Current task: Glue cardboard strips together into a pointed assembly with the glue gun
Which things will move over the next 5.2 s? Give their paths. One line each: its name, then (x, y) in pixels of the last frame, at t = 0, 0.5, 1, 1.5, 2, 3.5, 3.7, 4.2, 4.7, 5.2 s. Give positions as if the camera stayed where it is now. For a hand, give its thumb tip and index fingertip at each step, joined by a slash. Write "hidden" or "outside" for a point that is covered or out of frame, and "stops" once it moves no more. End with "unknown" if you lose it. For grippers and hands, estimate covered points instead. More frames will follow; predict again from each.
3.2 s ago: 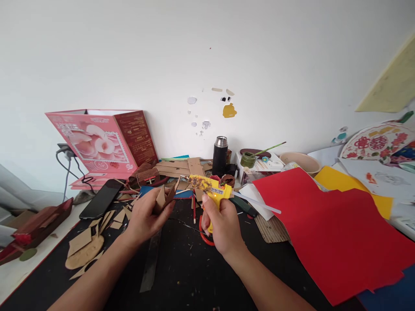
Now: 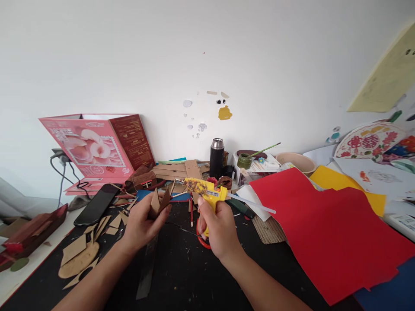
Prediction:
right hand: (196, 194)/(203, 221) (196, 194)/(203, 221) (196, 195)/(204, 223) (195, 194)/(204, 223) (195, 195)/(204, 222) (195, 195)/(203, 221) (195, 195)/(203, 221) (194, 196)/(202, 223) (194, 196)/(199, 217) (189, 199)/(195, 217)

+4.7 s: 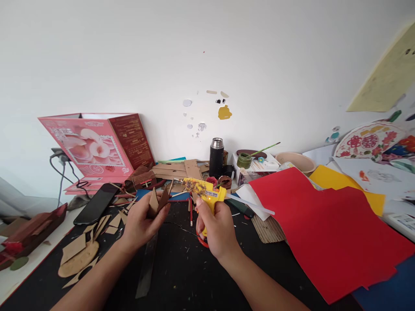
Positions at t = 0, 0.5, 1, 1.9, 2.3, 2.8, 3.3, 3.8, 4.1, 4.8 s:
pointed cardboard strip assembly: (158, 201) (156, 198) (151, 202) (150, 217) (151, 217) stops
left hand: (166, 203)/(166, 197) (168, 203)/(164, 197) (151, 190)/(158, 191) (156, 192)/(154, 212) (158, 195)/(156, 213) (158, 195)/(158, 213) stops

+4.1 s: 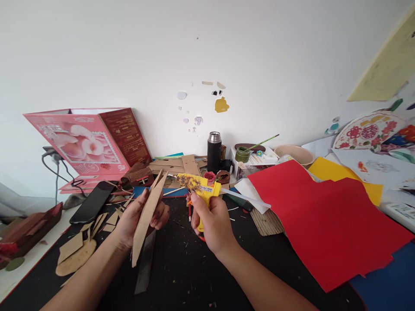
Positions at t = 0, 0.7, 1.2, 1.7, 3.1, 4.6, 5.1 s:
yellow hot glue gun: (202, 187) (203, 186) (203, 186) (197, 189) (155, 236) (170, 235) (170, 235)
pointed cardboard strip assembly: (147, 215) (148, 215) (149, 215) (149, 214) (132, 201) (161, 219) (163, 222)
left hand: (152, 190)/(154, 208) (152, 190)/(155, 207) (152, 191)/(154, 209) (151, 189)/(154, 206) (128, 176)/(140, 191) (170, 206)/(178, 198) (175, 209)/(183, 199)
right hand: (189, 191)/(193, 213) (192, 189)/(197, 215) (191, 189)/(196, 215) (187, 192)/(187, 208) (141, 239)/(153, 254) (194, 188)/(195, 190) (194, 189)/(196, 191)

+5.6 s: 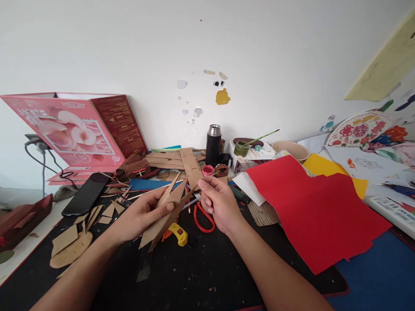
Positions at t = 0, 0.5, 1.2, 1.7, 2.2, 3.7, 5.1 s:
pointed cardboard strip assembly: (165, 214) (160, 202) (165, 200) (171, 201) (164, 211) (172, 205) (164, 216)
left hand: (178, 205)/(182, 193) (165, 189)/(168, 188) (166, 186)/(164, 183) (149, 172)/(164, 172) (161, 192)/(166, 184) (135, 172)/(149, 172) (132, 174)/(140, 178)
right hand: (198, 180)/(199, 184) (203, 176)/(206, 192) (175, 202)/(176, 201) (181, 194)/(185, 208) (178, 201)/(177, 216) (167, 217)/(177, 228) (156, 227)/(169, 236)

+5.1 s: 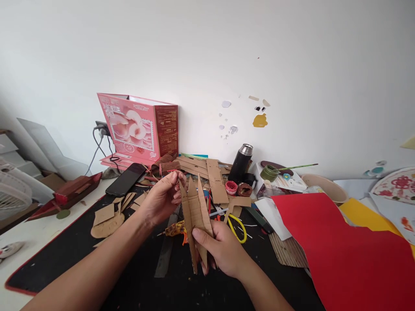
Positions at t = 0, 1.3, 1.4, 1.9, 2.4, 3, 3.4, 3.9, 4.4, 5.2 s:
pointed cardboard strip assembly: (196, 220) (197, 217) (198, 217) (205, 211) (199, 211) (199, 217) (197, 219) (194, 221) (195, 221) (198, 218)
left hand: (180, 174)/(181, 179) (166, 163)/(161, 180) (167, 160)/(160, 182) (185, 174)/(188, 171) (193, 180)/(192, 188) (180, 168)/(186, 175) (183, 171)/(186, 180) (183, 170)/(182, 183) (181, 167)/(180, 179) (184, 174)/(182, 170)
right hand: (190, 228)/(192, 241) (193, 225)/(194, 238) (193, 225)/(194, 238) (196, 218)/(199, 232) (200, 220)/(202, 232) (192, 225)/(194, 238) (190, 227)/(194, 240) (188, 229)/(191, 243) (187, 230)/(191, 242) (192, 226)/(193, 240)

